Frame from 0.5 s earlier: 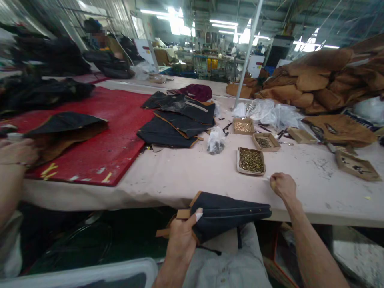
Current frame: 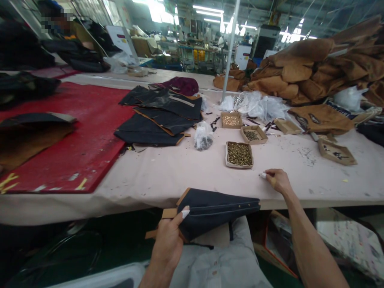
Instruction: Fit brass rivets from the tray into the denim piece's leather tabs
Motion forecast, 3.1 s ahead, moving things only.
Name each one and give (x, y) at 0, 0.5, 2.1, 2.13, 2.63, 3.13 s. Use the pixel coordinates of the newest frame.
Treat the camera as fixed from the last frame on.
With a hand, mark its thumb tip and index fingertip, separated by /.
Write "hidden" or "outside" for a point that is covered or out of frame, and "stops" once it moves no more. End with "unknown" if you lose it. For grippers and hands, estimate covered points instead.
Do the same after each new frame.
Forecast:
dark denim piece with tan leather tabs: (211, 211) (218, 223) (217, 226) (216, 225) (215, 219) (215, 225)
left hand: (188, 208)/(187, 203) (190, 224)/(190, 214) (196, 222)/(195, 223) (196, 221)/(195, 222) (192, 217)/(194, 216) (190, 219)/(192, 222)
right hand: (267, 176)/(264, 174) (262, 183)/(266, 185) (243, 163)/(243, 162) (242, 163)/(242, 163) (232, 163)/(237, 163) (237, 166)/(237, 166)

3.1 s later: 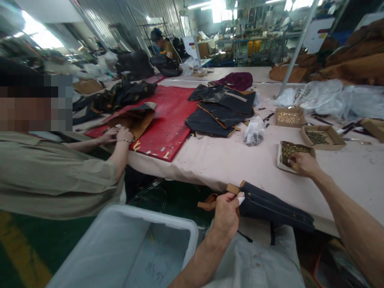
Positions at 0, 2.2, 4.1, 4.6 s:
dark denim piece with tan leather tabs: (270, 207) hidden (270, 199) (270, 204)
right hand: (292, 162)/(292, 162) (332, 180)/(329, 181) (346, 203)/(343, 203) (262, 206)/(257, 204)

